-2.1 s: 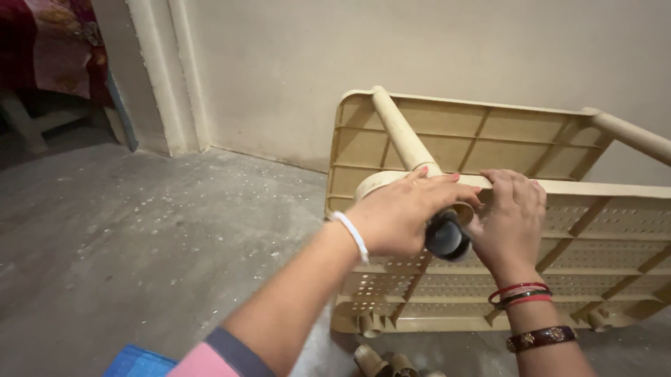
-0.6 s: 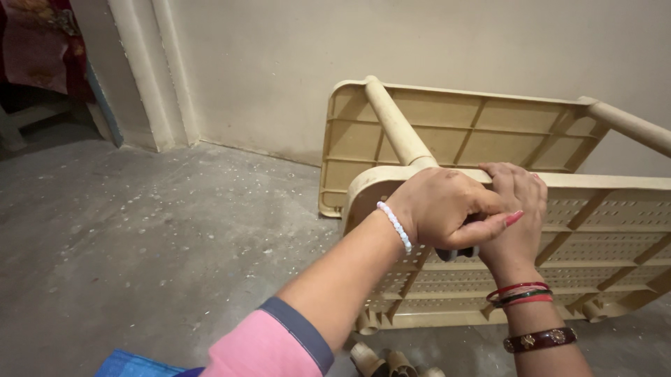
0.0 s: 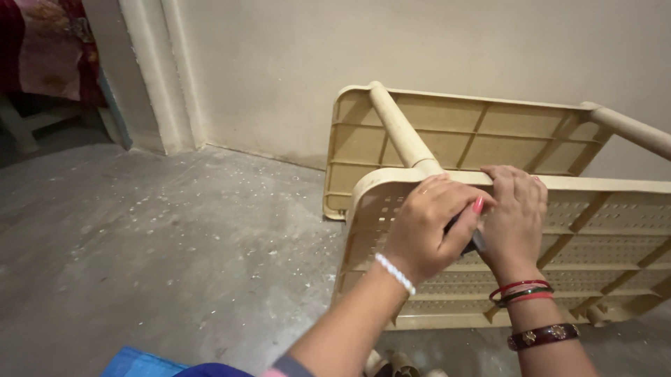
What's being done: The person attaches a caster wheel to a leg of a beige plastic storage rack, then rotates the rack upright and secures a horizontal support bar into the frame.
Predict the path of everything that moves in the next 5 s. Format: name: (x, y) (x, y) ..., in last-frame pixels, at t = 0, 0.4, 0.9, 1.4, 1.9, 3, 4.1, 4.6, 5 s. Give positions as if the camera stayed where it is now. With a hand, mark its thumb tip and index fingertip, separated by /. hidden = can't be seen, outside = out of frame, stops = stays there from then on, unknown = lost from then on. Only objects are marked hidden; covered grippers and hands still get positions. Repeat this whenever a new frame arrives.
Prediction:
left hand: (476, 206)/(482, 205) (415, 204)/(426, 199) (445, 182)/(462, 191) (429, 185)/(455, 190) (435, 165)/(457, 187) (437, 216)/(478, 197) (442, 212)/(484, 189) (439, 210)/(467, 191) (444, 201)/(464, 186)

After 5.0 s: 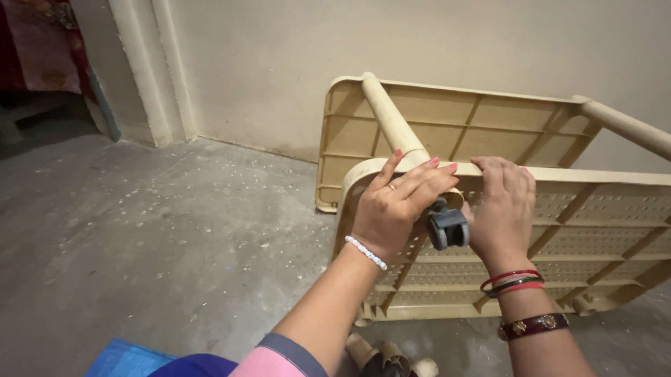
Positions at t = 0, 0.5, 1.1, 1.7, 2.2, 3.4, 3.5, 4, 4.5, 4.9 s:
left hand: (433, 194)/(453, 179) (433, 210)/(467, 194) (440, 195)/(454, 184) (430, 203)/(467, 163) (422, 211)/(459, 197) (426, 207)/(473, 185) (431, 230)/(467, 195) (438, 191)/(456, 184) (441, 191)/(455, 180) (432, 201)/(477, 167)

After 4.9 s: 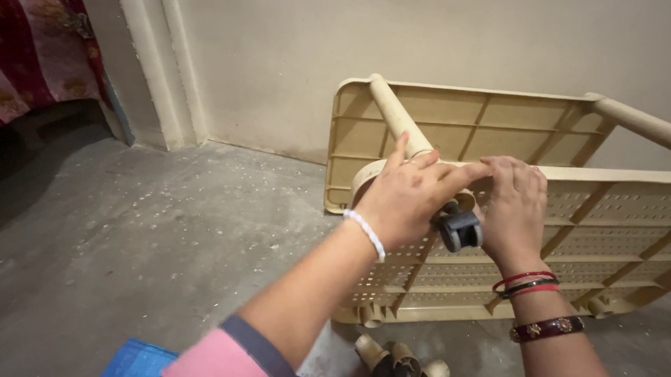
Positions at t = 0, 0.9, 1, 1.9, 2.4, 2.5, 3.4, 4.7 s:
left hand: (439, 200)/(484, 166) (453, 200)/(474, 191) (460, 210)/(472, 192) (445, 218)/(477, 208) (458, 205)/(475, 193) (458, 209)/(474, 196) (441, 224)/(470, 195) (449, 200)/(470, 193)

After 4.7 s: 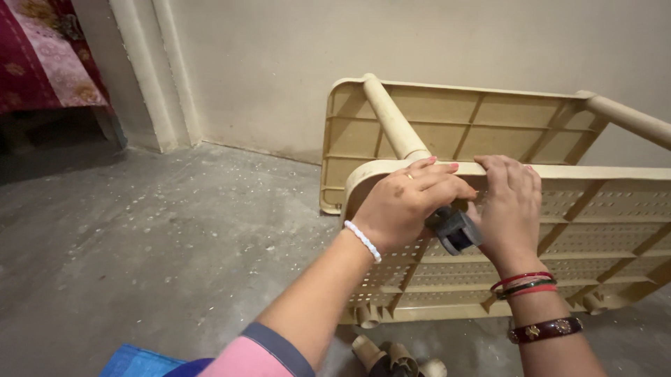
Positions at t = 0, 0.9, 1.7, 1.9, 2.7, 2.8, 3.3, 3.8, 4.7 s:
left hand: (443, 198)/(465, 191) (434, 217)/(471, 199) (451, 210)/(465, 173) (442, 206)/(488, 176) (450, 216)/(457, 188) (450, 216)/(458, 186) (441, 203)/(467, 195) (447, 197)/(459, 189) (430, 205)/(460, 192)

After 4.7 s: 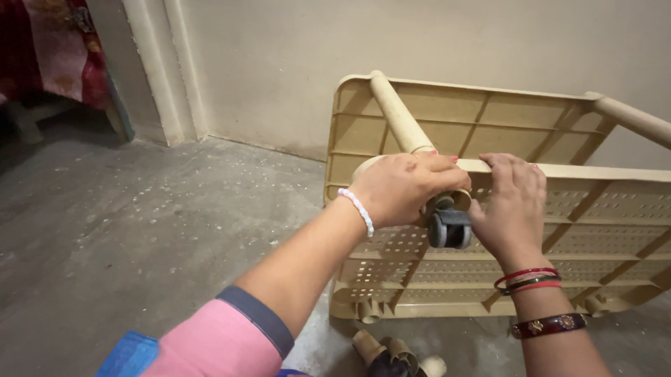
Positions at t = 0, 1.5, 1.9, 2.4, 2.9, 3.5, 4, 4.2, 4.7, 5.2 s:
black caster wheel with beige sleeve: (450, 218) (449, 215) (450, 214) (455, 214) (458, 211) (457, 201) (455, 212) (457, 210) (455, 205) (456, 215)
left hand: (432, 200)/(462, 188) (436, 196)/(468, 175) (438, 186)/(455, 174) (423, 221)/(467, 166) (427, 226)/(449, 155) (407, 220)/(452, 159) (412, 215)/(447, 156) stops
right hand: (472, 198)/(485, 158) (467, 193)/(482, 157) (469, 195)/(481, 157) (488, 184)/(444, 192) (455, 182)/(445, 194) (433, 203)/(458, 197) (453, 184)/(436, 191) (442, 191)/(434, 202) (426, 205)/(444, 217) (454, 188)/(441, 195)

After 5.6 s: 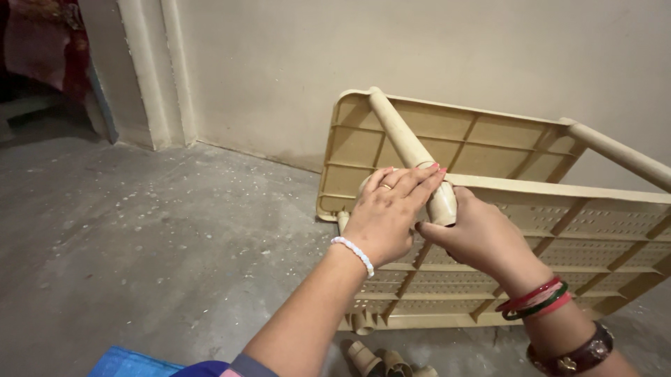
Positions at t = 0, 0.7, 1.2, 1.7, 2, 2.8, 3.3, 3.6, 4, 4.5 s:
black caster wheel with beige sleeve: (443, 213) (450, 237) (445, 296) (429, 329) (426, 338) (399, 365) stops
left hand: (409, 224)/(440, 170) (413, 241)/(432, 184) (419, 319)/(431, 257) (403, 353)/(414, 301) (405, 371)/(409, 318) outside/(402, 337) (393, 369)/(396, 331) (393, 343)/(396, 312) (404, 297)/(407, 272) (416, 234)/(428, 204)
right hand: (422, 228)/(446, 211) (422, 237)/(432, 217) (436, 294)/(432, 276) (423, 326)/(415, 323) (418, 336)/(413, 336) (407, 366)/(421, 345) (407, 362)/(418, 338) (409, 348)/(412, 328) (430, 308)/(430, 294) (491, 227)/(493, 209)

